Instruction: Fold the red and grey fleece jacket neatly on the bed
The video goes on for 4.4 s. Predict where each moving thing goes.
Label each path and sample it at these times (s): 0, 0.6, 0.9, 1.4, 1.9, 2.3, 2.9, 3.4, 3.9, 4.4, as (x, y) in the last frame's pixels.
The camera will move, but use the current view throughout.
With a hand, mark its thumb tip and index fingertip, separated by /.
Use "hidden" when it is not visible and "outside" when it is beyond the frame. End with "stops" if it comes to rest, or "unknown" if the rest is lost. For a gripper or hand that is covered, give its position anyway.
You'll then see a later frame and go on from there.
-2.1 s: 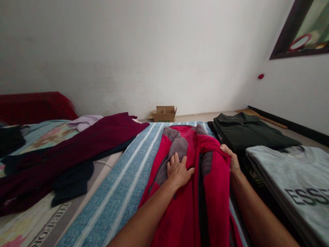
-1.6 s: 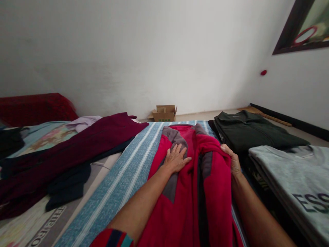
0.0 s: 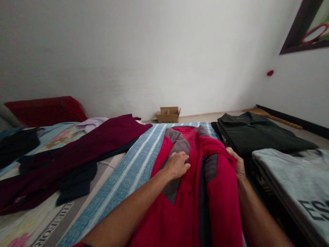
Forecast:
red and grey fleece jacket: (191, 187) (190, 179) (191, 180) (195, 180) (203, 184) (206, 182) (206, 183) (206, 182) (205, 185) (205, 186)
left hand: (191, 167)/(192, 161) (205, 144)/(201, 147) (207, 149)/(201, 150) (197, 148)/(202, 149) (202, 152)/(204, 152) (209, 151)/(208, 150) (209, 146)/(209, 141) (210, 147)/(208, 140) (213, 163)/(210, 148) (214, 166)/(212, 149)
right hand: (227, 151)/(230, 156) (212, 160)/(213, 160) (207, 152)/(210, 153) (209, 157)/(210, 153) (218, 156)/(216, 152) (219, 155)/(217, 151) (215, 154)/(213, 152) (217, 155)/(215, 152) stops

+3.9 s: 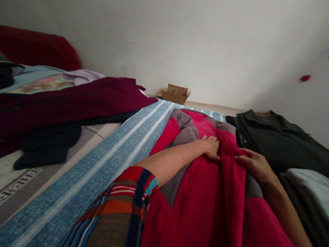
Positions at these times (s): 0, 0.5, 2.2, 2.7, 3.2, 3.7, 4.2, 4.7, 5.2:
red and grey fleece jacket: (206, 184) (205, 185) (190, 178) (190, 193) (185, 198) (180, 189) (180, 184) stops
left hand: (221, 162)/(220, 144) (222, 165)/(222, 145) (207, 132)/(208, 125) (215, 158)/(214, 157) (198, 155)/(195, 157) (190, 137)/(185, 143) (199, 137)/(203, 134) (196, 139)/(199, 135) (198, 139)/(197, 131)
right hand: (235, 156)/(231, 151) (235, 156)/(231, 151) (199, 151)/(202, 147) (225, 164)/(223, 173) (217, 153)/(218, 157) (183, 148)/(180, 150) (186, 156)/(191, 142) (185, 156)/(196, 142) (190, 157)/(204, 147)

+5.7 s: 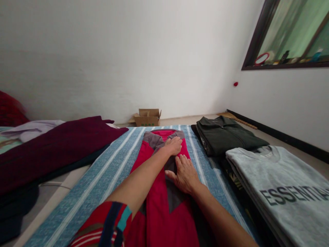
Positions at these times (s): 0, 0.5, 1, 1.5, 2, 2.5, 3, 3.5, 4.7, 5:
red and grey fleece jacket: (163, 193) (165, 189) (165, 190) (163, 191) (165, 207) (169, 227) (165, 221) (166, 225) (169, 228) (168, 231)
left hand: (181, 146)/(182, 144) (184, 144)/(182, 138) (188, 149)/(182, 139) (190, 147)/(184, 139) (186, 154)/(182, 147) (188, 226)/(185, 193) (180, 220)/(180, 196) (180, 235)/(180, 208) outside/(181, 233) outside/(181, 236)

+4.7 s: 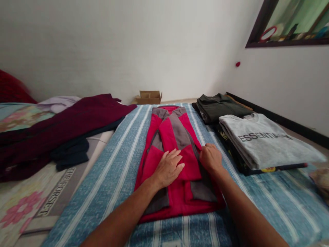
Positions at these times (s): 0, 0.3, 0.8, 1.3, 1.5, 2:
right hand: (204, 151)/(202, 153) (201, 154)/(199, 157) (197, 156)/(198, 161) (198, 160)/(194, 156) (198, 160)/(193, 157) (193, 178)/(189, 175)

